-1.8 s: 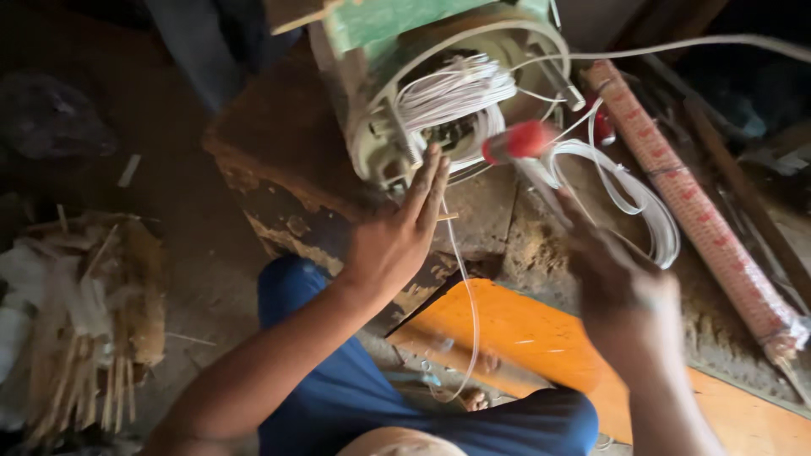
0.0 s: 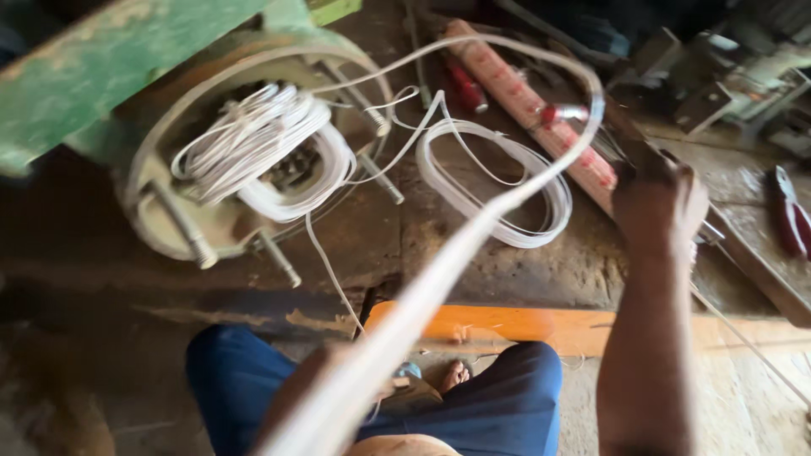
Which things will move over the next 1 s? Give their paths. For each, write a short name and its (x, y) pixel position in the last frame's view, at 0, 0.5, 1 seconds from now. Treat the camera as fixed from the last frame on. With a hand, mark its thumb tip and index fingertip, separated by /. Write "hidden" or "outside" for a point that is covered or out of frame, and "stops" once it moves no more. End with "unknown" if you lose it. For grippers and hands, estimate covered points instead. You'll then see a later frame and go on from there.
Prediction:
red-headed mallet with metal handle: (615, 152) (608, 171) (608, 171)
small thin wooden stick: hidden (459, 204) (455, 232)
left hand: (385, 386)/(397, 345) (417, 226)/(440, 191) (528, 355)/(558, 345)

